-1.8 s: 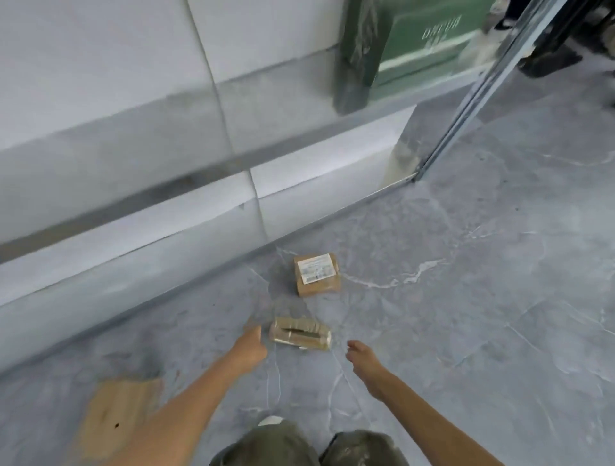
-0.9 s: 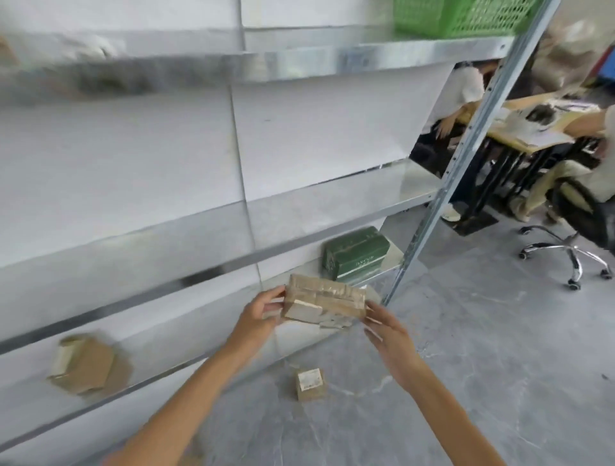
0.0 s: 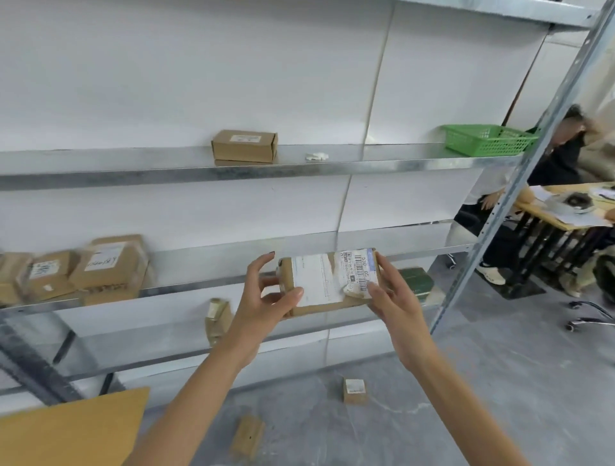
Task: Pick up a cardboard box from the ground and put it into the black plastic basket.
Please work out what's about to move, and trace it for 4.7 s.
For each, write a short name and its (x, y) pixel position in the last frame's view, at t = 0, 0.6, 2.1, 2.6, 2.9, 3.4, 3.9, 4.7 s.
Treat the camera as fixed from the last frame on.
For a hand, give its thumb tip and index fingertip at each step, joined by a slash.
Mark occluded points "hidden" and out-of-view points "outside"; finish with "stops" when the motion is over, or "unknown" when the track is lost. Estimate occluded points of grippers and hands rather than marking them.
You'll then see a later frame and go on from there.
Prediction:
oblong cardboard box with torn white label: (329, 281) (307, 435) hidden hidden hidden hidden hidden hidden
left hand: (300, 290)/(279, 254) outside unknown
right hand: (367, 285)/(373, 254) (329, 462)/(343, 355) unknown

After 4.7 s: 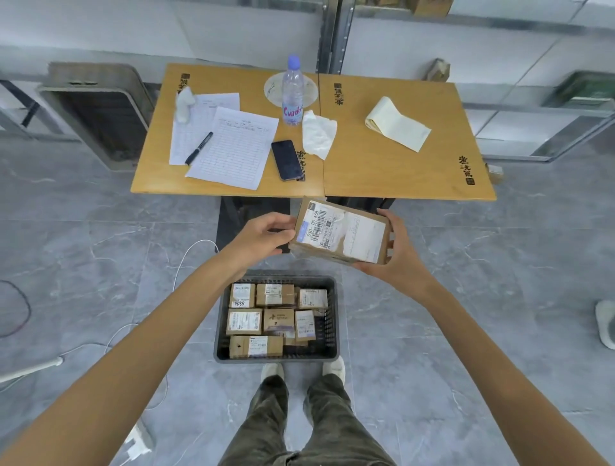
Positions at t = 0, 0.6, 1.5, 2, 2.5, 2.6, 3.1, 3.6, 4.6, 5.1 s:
oblong cardboard box with torn white label: (341, 233) (342, 234) (346, 245) (330, 263) (310, 339) (311, 344) (303, 341) (300, 349) (277, 318) (296, 333)
left hand: (293, 232)/(297, 219) (296, 236)/(293, 225) (302, 241)/(293, 242) (296, 264)/(293, 243) (277, 330)/(278, 330) (277, 338)/(279, 337) (290, 341)/(293, 334) (286, 347)/(289, 320) (264, 328)/(261, 296) unknown
right hand: (353, 263)/(376, 211) (356, 258)/(386, 205) (363, 270)/(390, 224) (342, 292)/(354, 251) (322, 342)/(320, 316) (323, 346)/(320, 322) (321, 339)/(313, 321) (304, 354)/(310, 329) (338, 324)/(341, 314) (293, 324)/(308, 305)

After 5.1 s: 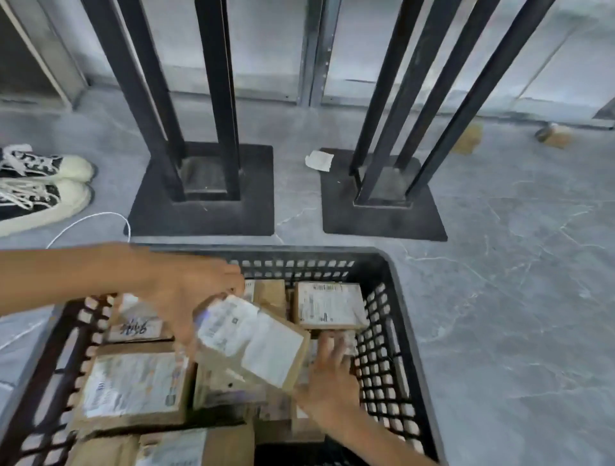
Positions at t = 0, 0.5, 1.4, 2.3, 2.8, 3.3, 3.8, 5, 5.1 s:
small cardboard box with purple-marked white label: (309, 370) (338, 372) (342, 366) stops
oblong cardboard box with torn white label: (304, 430) (329, 439) (345, 429) stops
right hand: (284, 384)/(321, 328) (339, 380)/(307, 338) (366, 211)/(364, 233) unknown

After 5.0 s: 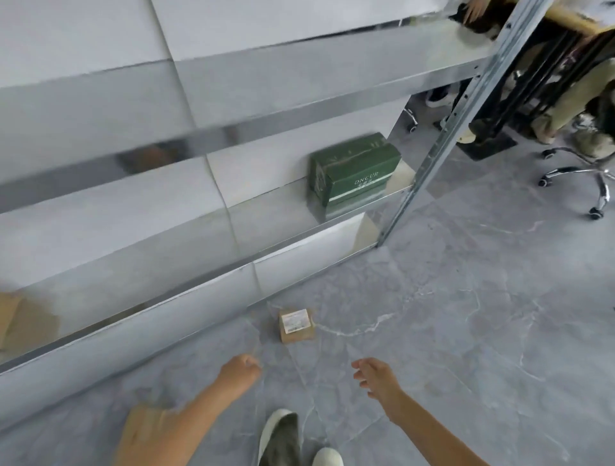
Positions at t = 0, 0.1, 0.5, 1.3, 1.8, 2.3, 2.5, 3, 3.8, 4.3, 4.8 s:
square cardboard box with barcode label: (296, 325) (296, 325) (296, 324) (443, 86) hidden hidden hidden hidden hidden hidden hidden
left hand: (254, 363)/(259, 370) (259, 347)/(264, 353) (291, 340)/(285, 329) (366, 69)/(341, 109) unknown
right hand: (361, 365)/(351, 367) (345, 353)/(338, 351) (305, 332)/(306, 326) (542, 100)/(534, 77) unknown

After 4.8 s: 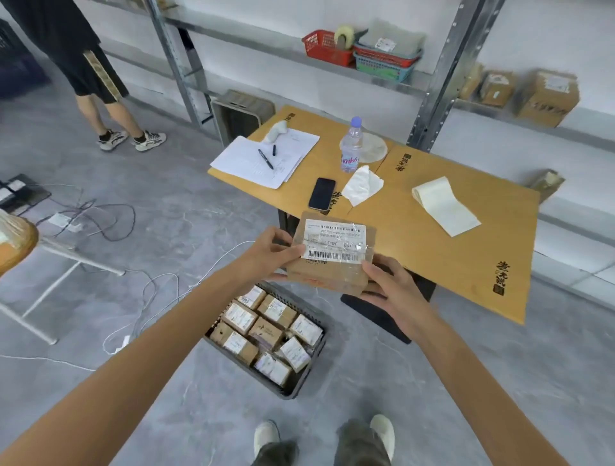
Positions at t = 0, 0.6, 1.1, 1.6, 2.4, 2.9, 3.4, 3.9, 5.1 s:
square cardboard box with barcode label: (332, 252) (290, 222) (251, 266) (267, 341) (281, 357) (262, 305) hidden hidden hidden
left hand: (304, 247)/(292, 245) (277, 227)/(271, 223) (241, 272)/(253, 248) (255, 336)/(261, 320) (275, 346)/(280, 338) (314, 224)/(318, 230) (499, 205)/(525, 193) outside outside
right hand: (361, 263)/(362, 256) (317, 249)/(324, 240) (274, 279)/(281, 279) (291, 348)/(293, 345) (309, 345)/(308, 342) (340, 235)/(339, 228) outside outside outside

